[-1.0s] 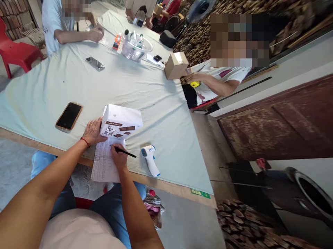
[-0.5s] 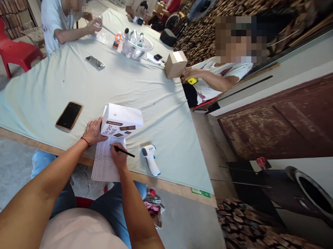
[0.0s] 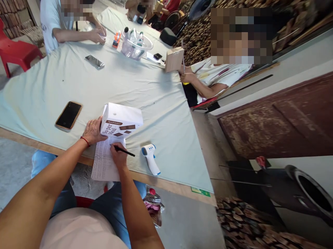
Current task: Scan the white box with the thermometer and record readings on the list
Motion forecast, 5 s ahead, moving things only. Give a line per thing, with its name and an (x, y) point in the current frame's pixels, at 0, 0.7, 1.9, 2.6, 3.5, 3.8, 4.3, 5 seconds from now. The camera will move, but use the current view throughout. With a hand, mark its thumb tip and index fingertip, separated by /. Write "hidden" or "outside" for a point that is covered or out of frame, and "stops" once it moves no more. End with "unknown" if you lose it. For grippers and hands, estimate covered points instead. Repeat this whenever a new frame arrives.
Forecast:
white Super Meal box: (121, 120) (121, 120) (118, 115) (116, 115) stops
black pen: (124, 151) (124, 151) (118, 150) (115, 145) stops
white and blue infrared thermometer: (150, 157) (150, 157) (150, 157) (146, 148) (130, 115) (129, 115) (129, 116) (152, 152)
left hand: (106, 137)/(102, 116) (106, 137)/(103, 117) (103, 125)/(101, 119) (102, 123)/(102, 120) stops
right hand: (112, 146)/(111, 147) (113, 146)/(112, 147) (129, 151)/(127, 147) (142, 151)/(145, 150) (121, 119)/(121, 122) (121, 120)/(120, 122) (121, 120)/(121, 123) (141, 155)/(138, 156)

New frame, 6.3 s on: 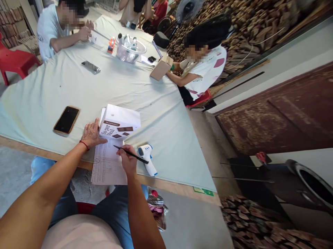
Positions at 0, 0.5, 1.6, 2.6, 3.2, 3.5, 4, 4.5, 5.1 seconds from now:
white Super Meal box: (120, 122) (120, 123) (120, 122) (120, 122) (120, 122) (121, 122) (121, 123) (117, 117) (116, 117)
black pen: (131, 154) (123, 153) (123, 153) (124, 153) (124, 153) (124, 153) (121, 156) (117, 155) (117, 155)
white and blue infrared thermometer: (147, 158) (147, 158) (147, 158) (147, 158) (147, 158) (147, 158) (147, 158) (145, 152) (126, 137)
left hand: (106, 141)/(99, 118) (107, 143)/(100, 119) (107, 142)/(100, 120) (106, 142)/(100, 119) (106, 142)/(100, 119) (106, 142)/(100, 119) (104, 136)/(100, 118) (103, 128)/(101, 122) (101, 127)/(101, 122)
right hand: (121, 149)/(121, 149) (112, 150)/(113, 150) (113, 150)/(113, 150) (113, 150)/(113, 150) (114, 150)/(114, 151) (114, 150)/(114, 151) (127, 152)/(124, 147) (139, 157)/(145, 152) (122, 143)/(123, 149)

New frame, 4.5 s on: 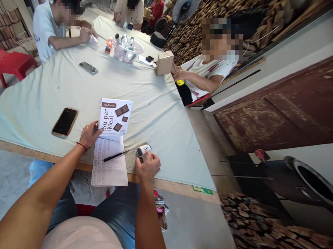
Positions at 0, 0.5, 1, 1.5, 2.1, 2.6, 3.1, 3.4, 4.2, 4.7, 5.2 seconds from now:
black pen: (116, 156) (116, 156) (116, 156) (116, 156) (116, 156) (116, 156) (116, 156) (131, 148) (118, 155) stops
white and blue infrared thermometer: (144, 152) (124, 138) (121, 135) (120, 136) (149, 152) (146, 153) (148, 160) stops
left hand: (101, 129)/(99, 123) (100, 128)/(99, 123) (100, 128)/(100, 124) (101, 129)/(99, 123) (101, 131)/(94, 118) (102, 136)/(98, 122) (103, 136)/(97, 121) (105, 144)/(96, 118) stops
right hand: (138, 157)/(144, 152) (121, 144)/(122, 150) (116, 139)/(115, 144) (114, 139)/(114, 144) (141, 156)/(139, 157) (143, 158)/(148, 154) (124, 151)/(119, 149) (124, 150)/(124, 151) (111, 152)/(111, 152) stops

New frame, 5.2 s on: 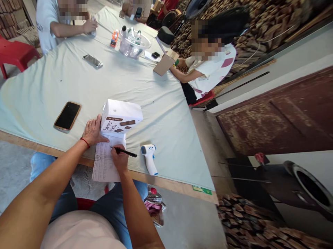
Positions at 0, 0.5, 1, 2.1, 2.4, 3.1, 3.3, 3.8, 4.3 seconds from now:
black pen: (124, 151) (127, 153) (126, 152) (121, 149) (118, 148) stops
white and blue infrared thermometer: (149, 158) (149, 158) (149, 158) (149, 158) (148, 152) (122, 132) stops
left hand: (107, 141)/(99, 114) (107, 141)/(99, 114) (107, 141)/(100, 114) (103, 124)/(96, 113) (102, 123)/(100, 117) (101, 122)/(101, 118) (102, 122)/(102, 119) (102, 122)/(101, 118) (103, 125)/(101, 119)
right hand: (114, 149)/(113, 148) (114, 148)/(114, 148) (114, 149)/(114, 149) (129, 151)/(128, 145) (141, 155)/(151, 150) (117, 137)/(116, 141) (116, 136)/(114, 138) stops

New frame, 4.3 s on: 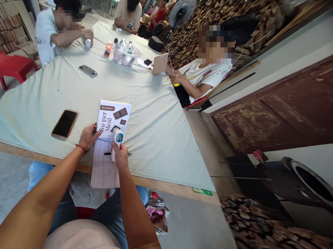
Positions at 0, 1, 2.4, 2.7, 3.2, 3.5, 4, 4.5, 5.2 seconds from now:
black pen: (111, 154) (111, 154) (123, 160) (121, 159) (123, 159) stops
white and blue infrared thermometer: (118, 138) (147, 151) (143, 159) stops
left hand: (101, 131)/(98, 125) (101, 135)/(98, 122) (105, 146)/(98, 121) (106, 146)/(98, 121) (105, 146)/(98, 121) (105, 146)/(97, 122) (105, 145)/(98, 122) (105, 145)/(98, 121) (103, 138)/(97, 119)
right hand: (113, 141)/(111, 143) (143, 156)/(146, 153) (112, 156)/(112, 156) (111, 156)/(110, 156) (112, 155)/(111, 156) (111, 156)/(111, 156) (112, 156)/(112, 156) (112, 156)/(112, 156) (114, 155)/(114, 155)

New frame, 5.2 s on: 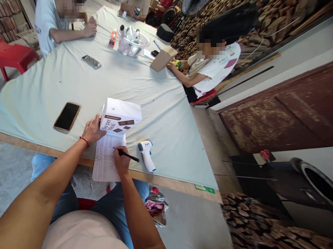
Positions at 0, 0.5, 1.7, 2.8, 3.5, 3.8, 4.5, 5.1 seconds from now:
black pen: (126, 154) (116, 150) (116, 152) (116, 152) (116, 151) (115, 147) (124, 155) (123, 156)
white and blue infrared thermometer: (146, 154) (146, 154) (125, 115) (147, 130) (147, 152) stops
left hand: (105, 132)/(100, 113) (104, 125)/(98, 114) (101, 123)/(100, 118) (103, 125)/(100, 119) (105, 130)/(101, 117) (107, 140)/(101, 115) stops
right hand: (116, 149)/(116, 150) (125, 151)/(123, 144) (120, 118)/(120, 125) (139, 135)/(138, 140) (129, 148)/(126, 144) (123, 151)/(121, 152) (112, 150)/(111, 151) (112, 151)/(110, 151)

